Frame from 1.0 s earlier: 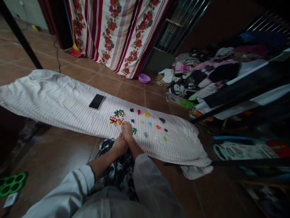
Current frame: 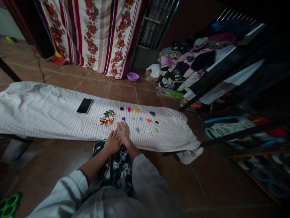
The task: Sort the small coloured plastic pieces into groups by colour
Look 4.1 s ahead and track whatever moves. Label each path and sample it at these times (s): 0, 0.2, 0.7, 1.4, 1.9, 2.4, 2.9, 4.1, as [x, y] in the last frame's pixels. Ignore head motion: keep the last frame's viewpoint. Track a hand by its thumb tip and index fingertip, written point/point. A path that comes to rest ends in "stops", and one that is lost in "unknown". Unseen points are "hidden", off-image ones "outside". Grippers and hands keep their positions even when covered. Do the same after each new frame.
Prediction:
lime green plastic piece: [117, 123] [127, 124] [156, 132] [157, 130] [158, 131] hidden hidden hidden
left hand: [122, 142]/[123, 134] [122, 140]/[122, 132] [112, 129]/[111, 122] [115, 124]/[115, 118] [110, 124]/[110, 117] [115, 115]/[114, 110] [114, 124]/[115, 117] [107, 125]/[107, 117]
right hand: [119, 125]/[116, 123] [128, 126]/[126, 124] [158, 134]/[156, 132] [159, 131]/[156, 128] [161, 131]/[159, 129] [148, 129]/[145, 127] [135, 126]/[131, 125] [111, 116]/[110, 116]

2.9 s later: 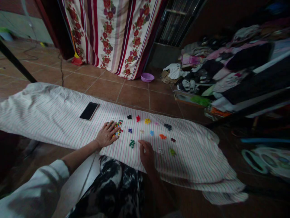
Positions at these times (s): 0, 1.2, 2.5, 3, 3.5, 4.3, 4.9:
left hand: [117, 137]/[120, 128] [110, 137]/[110, 127] [106, 139]/[109, 135] [106, 139]/[108, 135] [107, 137]/[108, 128] stops
right hand: [142, 145]/[138, 142] [116, 126]/[114, 126] [172, 156]/[169, 151] [169, 153]/[166, 149] [171, 152]/[167, 148] [124, 130]/[120, 127] [119, 123]/[116, 123]

